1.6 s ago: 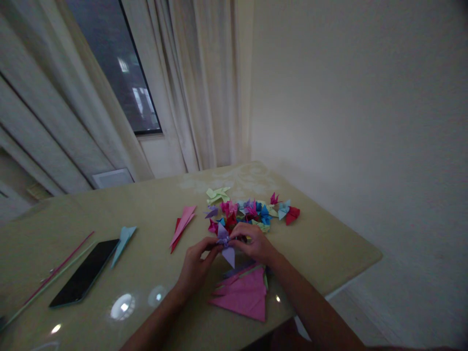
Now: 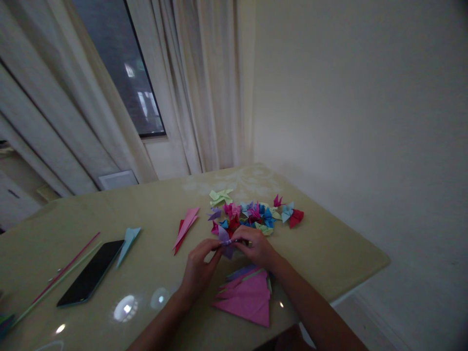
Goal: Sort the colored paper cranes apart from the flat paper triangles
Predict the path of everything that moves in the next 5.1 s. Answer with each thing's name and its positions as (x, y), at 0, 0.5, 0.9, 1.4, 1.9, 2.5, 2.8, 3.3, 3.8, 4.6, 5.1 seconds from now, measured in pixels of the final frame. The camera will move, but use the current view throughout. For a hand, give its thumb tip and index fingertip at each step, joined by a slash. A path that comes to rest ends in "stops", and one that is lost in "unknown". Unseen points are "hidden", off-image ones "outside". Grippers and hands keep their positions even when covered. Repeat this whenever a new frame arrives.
purple paper crane: (226, 242) (227, 243) (228, 246) (229, 248) (269, 199) (261, 199) stops
red paper triangle: (179, 232) (179, 232) (179, 232) (179, 232) (179, 232) (180, 223) (200, 217) (227, 228) (250, 213) (246, 225) (241, 244)
pink paper triangle: (188, 222) (188, 222) (188, 222) (188, 222) (188, 222) (182, 217) (198, 213) (205, 216) (179, 230) stops
stack of colored paper triangles: (248, 295) (248, 295) (248, 295) (248, 295) (248, 295) (248, 295) (248, 295) (248, 295) (248, 295) (257, 274) (259, 281)
left hand: (223, 247)/(226, 246) (222, 249)/(226, 250) (223, 246)/(226, 246) (224, 246)/(226, 247) (182, 236)/(178, 227) (174, 234)/(176, 237) (193, 229)/(194, 229) (200, 231)/(202, 232) (224, 261)/(226, 244) (254, 286)/(255, 261) (226, 246)/(225, 238)
right hand: (231, 243)/(229, 243) (229, 246)/(227, 243) (231, 246)/(232, 245) (233, 242)/(233, 243) (273, 200)/(273, 200) (266, 197)/(263, 197) (237, 218)/(234, 215) (236, 219)/(236, 217) (262, 219)/(259, 214) (255, 222)/(251, 219) (253, 233)/(250, 232)

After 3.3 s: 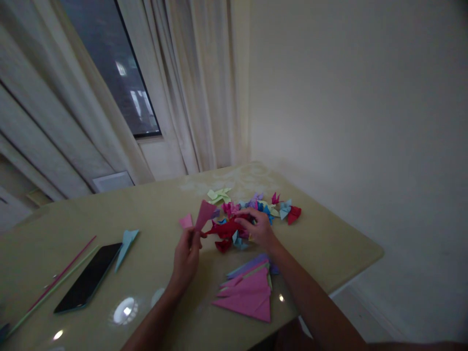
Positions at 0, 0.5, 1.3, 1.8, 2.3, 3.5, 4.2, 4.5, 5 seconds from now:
red paper triangle: (227, 228) (249, 212) (245, 223) (242, 242) (246, 242) (272, 278) stops
pink paper triangle: (204, 216) (178, 232) (178, 232) (178, 232) (178, 232) (175, 226) (260, 276) (255, 267) (254, 273)
pink paper triangle: (186, 222) (186, 222) (186, 222) (186, 222) (186, 222) (186, 222) (186, 222) (186, 222) (208, 234)
stack of colored paper triangles: (249, 290) (249, 290) (257, 271) (259, 278) stops
left hand: (199, 232)/(202, 232) (225, 261)/(226, 243) (255, 283)/(255, 259) (226, 246)/(225, 238) (226, 247)/(228, 239) (168, 232)/(168, 235) (235, 266)/(242, 265) (230, 262)/(241, 254) (215, 243)/(210, 243)
right hand: (235, 218)/(235, 216) (261, 217)/(258, 212) (254, 221)/(250, 218) (252, 231)/(250, 231) (251, 231)/(249, 229) (261, 222)/(254, 229) stops

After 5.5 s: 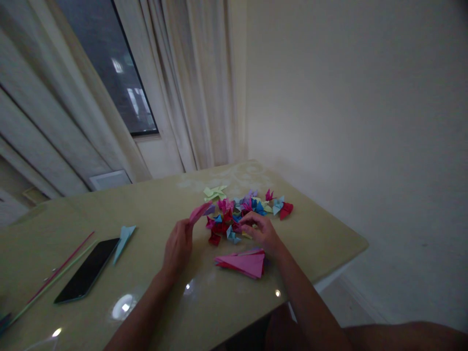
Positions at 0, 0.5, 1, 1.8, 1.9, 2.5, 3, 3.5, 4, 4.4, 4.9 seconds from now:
pink paper triangle: (199, 214) (235, 236) (247, 254) hidden hidden hidden hidden hidden hidden hidden hidden
stack of colored paper triangles: (244, 265) (244, 265) (247, 263) (243, 275) (243, 272) (214, 246) (223, 260) (223, 262) (222, 264) (223, 260) (225, 258)
left hand: (191, 227)/(193, 225) (217, 252)/(226, 244) (240, 271)/(241, 246) (239, 266)/(239, 262) (237, 264)/(238, 261) (232, 249)/(226, 228) (238, 264)/(237, 256) (235, 264)/(233, 265) (232, 264)/(231, 264) (234, 260)/(232, 259) (234, 259)/(231, 254)
right hand: (241, 227)/(239, 222) (245, 227)/(241, 227) (252, 242)/(254, 238) (249, 257)/(247, 260) (246, 251)/(245, 255) (250, 249)/(246, 235) (228, 275)/(232, 246) (224, 275)/(233, 242) (220, 277)/(225, 245) (226, 271)/(228, 245) (231, 266)/(232, 254)

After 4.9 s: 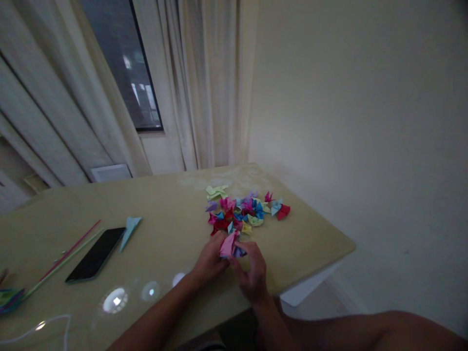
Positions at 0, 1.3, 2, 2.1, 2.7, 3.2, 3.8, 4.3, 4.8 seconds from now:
stack of colored paper triangles: (231, 247) (228, 244) (229, 251) (229, 249) (229, 255) (232, 256) stops
right hand: (234, 257)/(235, 245) (242, 246)/(238, 242) (225, 263)/(229, 239) (227, 262)/(231, 237) (223, 262)/(223, 251) (226, 262)/(225, 243) (230, 258)/(230, 256) (229, 256)/(228, 249) (226, 256)/(226, 247)

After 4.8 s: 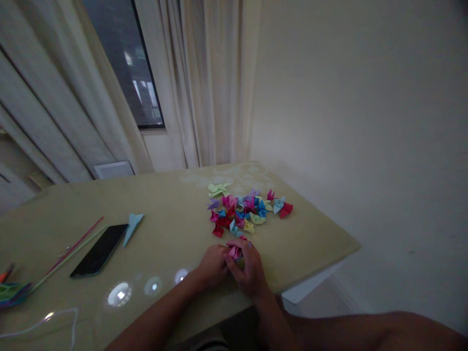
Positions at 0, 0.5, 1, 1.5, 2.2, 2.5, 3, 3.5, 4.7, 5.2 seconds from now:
light blue paper triangle: (133, 226) (133, 226) (133, 226) (157, 219) (232, 228) (239, 238) (238, 242) (245, 251) hidden hidden
left hand: (233, 262)/(231, 266) (234, 261)/(232, 264) (215, 234)/(219, 230) (155, 224)/(152, 225) (224, 232)/(224, 229) (233, 251)/(241, 234) (229, 253)/(233, 227) (235, 254)/(242, 236) (246, 264)/(236, 273) (245, 270)/(241, 268)
right hand: (228, 254)/(228, 244) (230, 254)/(232, 242) (244, 245)/(247, 241) (241, 244)/(245, 239) (239, 245)/(243, 238) (237, 247)/(240, 236) (229, 252)/(235, 227) (230, 255)/(234, 234) (224, 267)/(234, 238) (218, 274)/(225, 252)

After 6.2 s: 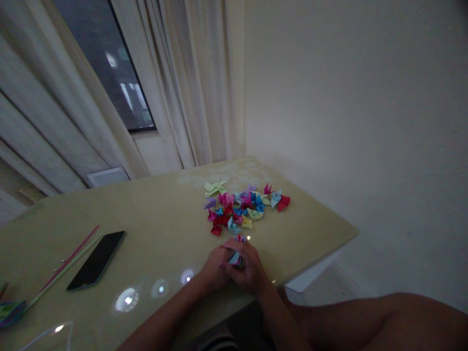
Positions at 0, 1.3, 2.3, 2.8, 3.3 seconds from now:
stack of colored paper triangles: (236, 255) (240, 233) (221, 187) (219, 175) (223, 205)
left hand: (241, 261)/(243, 259) (238, 247)/(243, 246) (224, 192)/(216, 201) (222, 177)/(216, 186) (215, 171)/(212, 183)
right hand: (222, 262)/(223, 246) (238, 243)/(247, 226) (292, 186)/(298, 181) (289, 190)/(294, 187) (286, 190)/(293, 186)

